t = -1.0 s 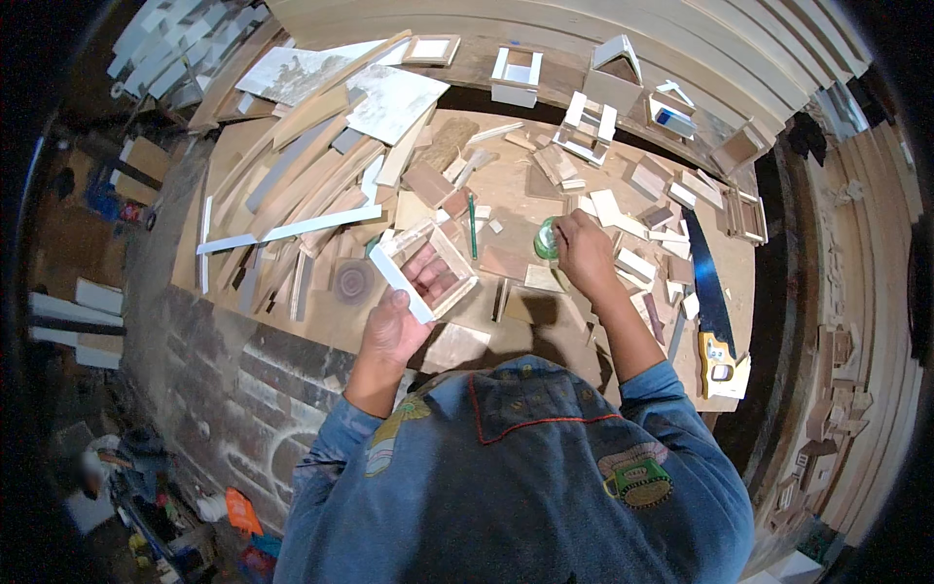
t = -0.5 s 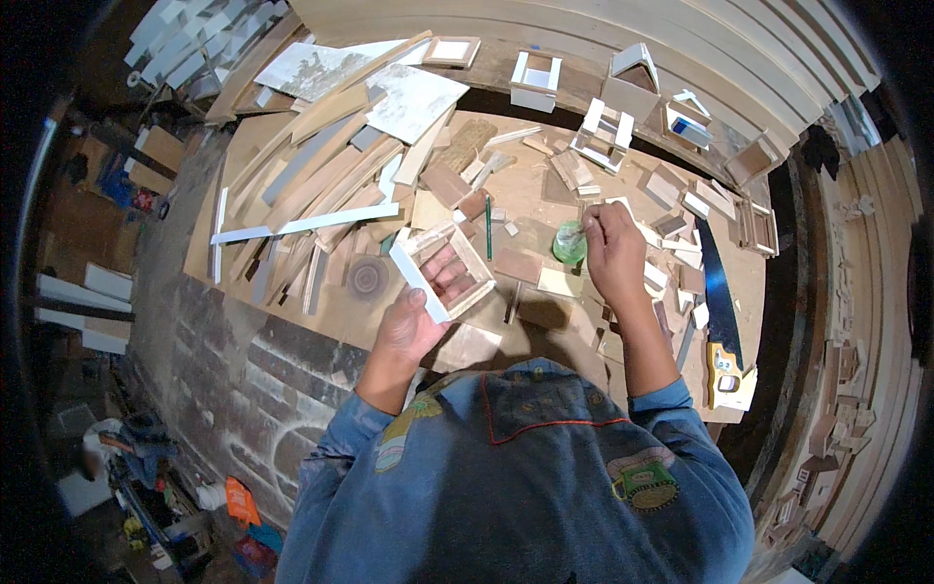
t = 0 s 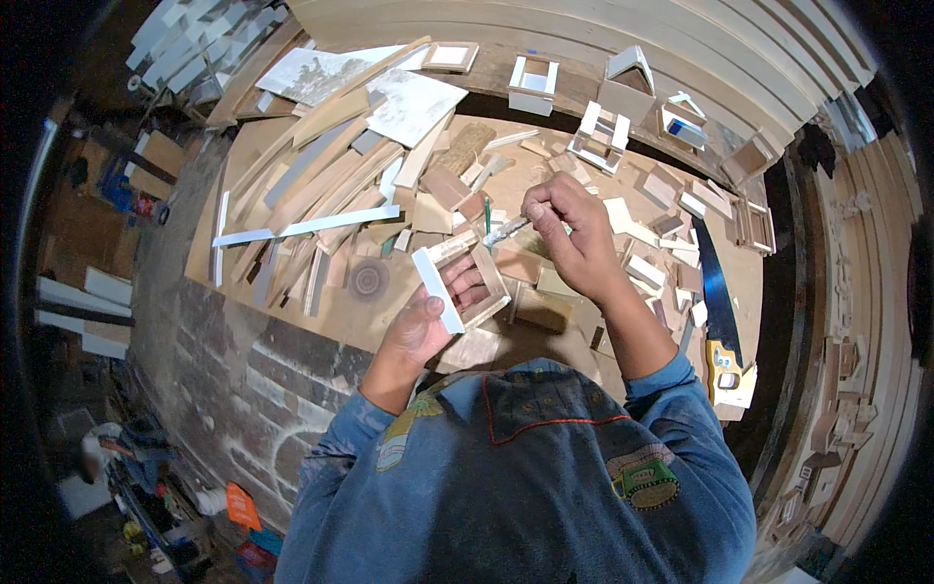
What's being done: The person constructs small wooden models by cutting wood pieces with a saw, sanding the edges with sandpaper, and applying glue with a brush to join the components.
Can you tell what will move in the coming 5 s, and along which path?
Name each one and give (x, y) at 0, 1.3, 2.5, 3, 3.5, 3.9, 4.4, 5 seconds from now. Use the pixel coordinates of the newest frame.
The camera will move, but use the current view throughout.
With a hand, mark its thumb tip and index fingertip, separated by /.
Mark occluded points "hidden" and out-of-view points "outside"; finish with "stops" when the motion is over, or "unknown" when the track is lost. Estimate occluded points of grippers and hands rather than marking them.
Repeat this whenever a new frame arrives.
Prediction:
small wooden box frame with white side: (461, 282) (437, 268) (427, 264) (414, 250) (404, 245) (406, 246) (412, 250) (462, 283)
thin wooden glue applicator stick: (509, 228) (507, 234) (506, 277) (500, 280) (490, 280) (488, 291) (475, 304) (485, 273)
left hand: (440, 302)/(473, 253) (379, 278)/(471, 250) (389, 287)/(447, 235) (401, 285)/(421, 220) (394, 285)/(411, 209) (401, 291)/(404, 207) (414, 296)/(406, 209) (423, 307)/(481, 266)
right hand: (533, 210)/(530, 207) (546, 246)/(536, 228) (548, 282)/(538, 265) (535, 297)/(529, 275) (532, 291)/(517, 296) (525, 292)/(519, 316) (520, 297)/(512, 320) (527, 281)/(515, 268)

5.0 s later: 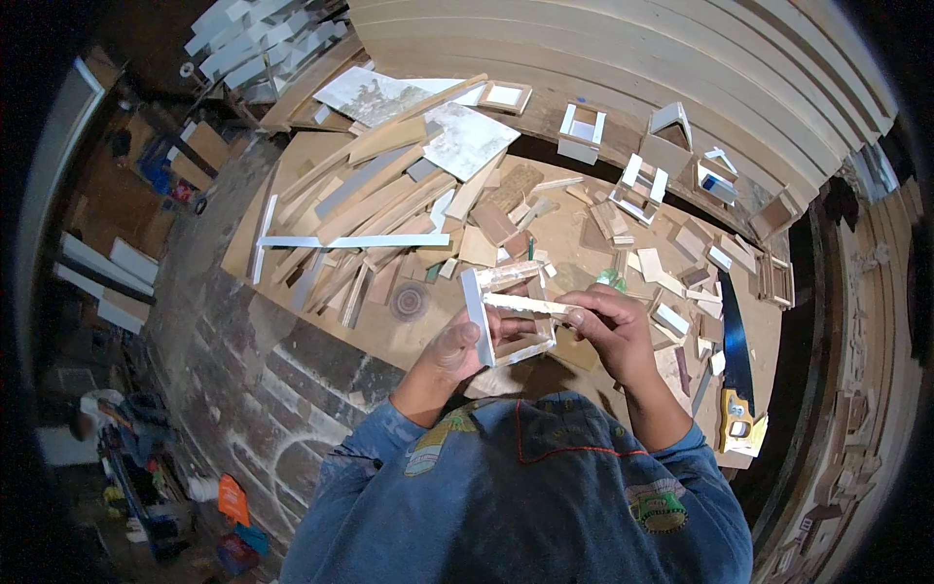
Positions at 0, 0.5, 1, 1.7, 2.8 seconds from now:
thin wooden glue applicator stick: (530, 305) (530, 310) (544, 285) (531, 309) (568, 278)
left hand: (472, 329)/(525, 299) (465, 324)/(534, 300) (472, 333)/(546, 308) (467, 331)/(539, 298) (463, 336)/(534, 292)
right hand: (567, 316)/(557, 304) (565, 324)/(562, 303) (575, 305)/(573, 287) (565, 324)/(560, 304) (598, 295)/(595, 278)

